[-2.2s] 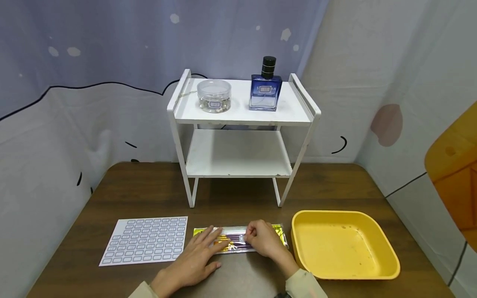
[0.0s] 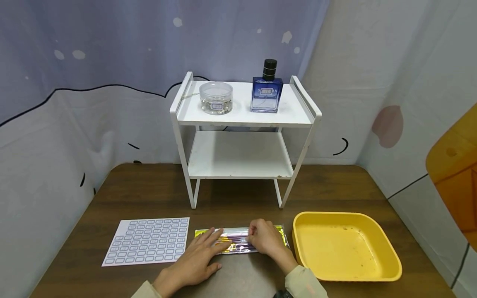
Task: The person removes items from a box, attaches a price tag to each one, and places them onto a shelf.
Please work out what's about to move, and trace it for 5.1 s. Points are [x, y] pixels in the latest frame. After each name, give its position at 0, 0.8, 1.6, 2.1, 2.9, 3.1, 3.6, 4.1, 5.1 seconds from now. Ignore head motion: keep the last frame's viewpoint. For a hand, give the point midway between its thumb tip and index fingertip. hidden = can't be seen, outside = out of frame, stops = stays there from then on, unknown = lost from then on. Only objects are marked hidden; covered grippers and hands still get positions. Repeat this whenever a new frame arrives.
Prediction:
pack of paintbrushes: [241, 241] [241, 241] [241, 241] [240, 242] [240, 242] [239, 242] [237, 245] [235, 243] [236, 194]
left hand: [225, 252] [224, 251] [183, 204] [158, 152] [174, 132] [173, 131] [175, 127] stops
right hand: [247, 237] [247, 237] [245, 231] [243, 236] [241, 237] [240, 236] [237, 237] [236, 234] [239, 187]

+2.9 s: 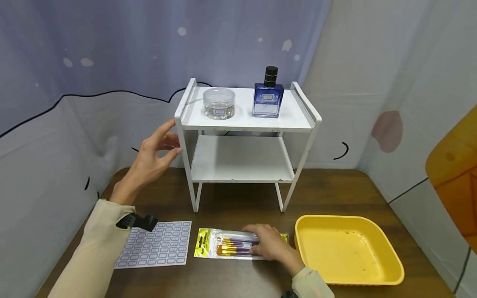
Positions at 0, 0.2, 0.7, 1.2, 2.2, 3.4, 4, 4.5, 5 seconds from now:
pack of paintbrushes: [241, 245] [241, 245] [239, 248] [237, 245] [238, 197] [240, 171] [238, 171] [237, 171] hidden
right hand: [243, 240] [242, 240] [239, 240] [238, 237] [241, 190] [240, 163] [242, 162] [246, 170] unknown

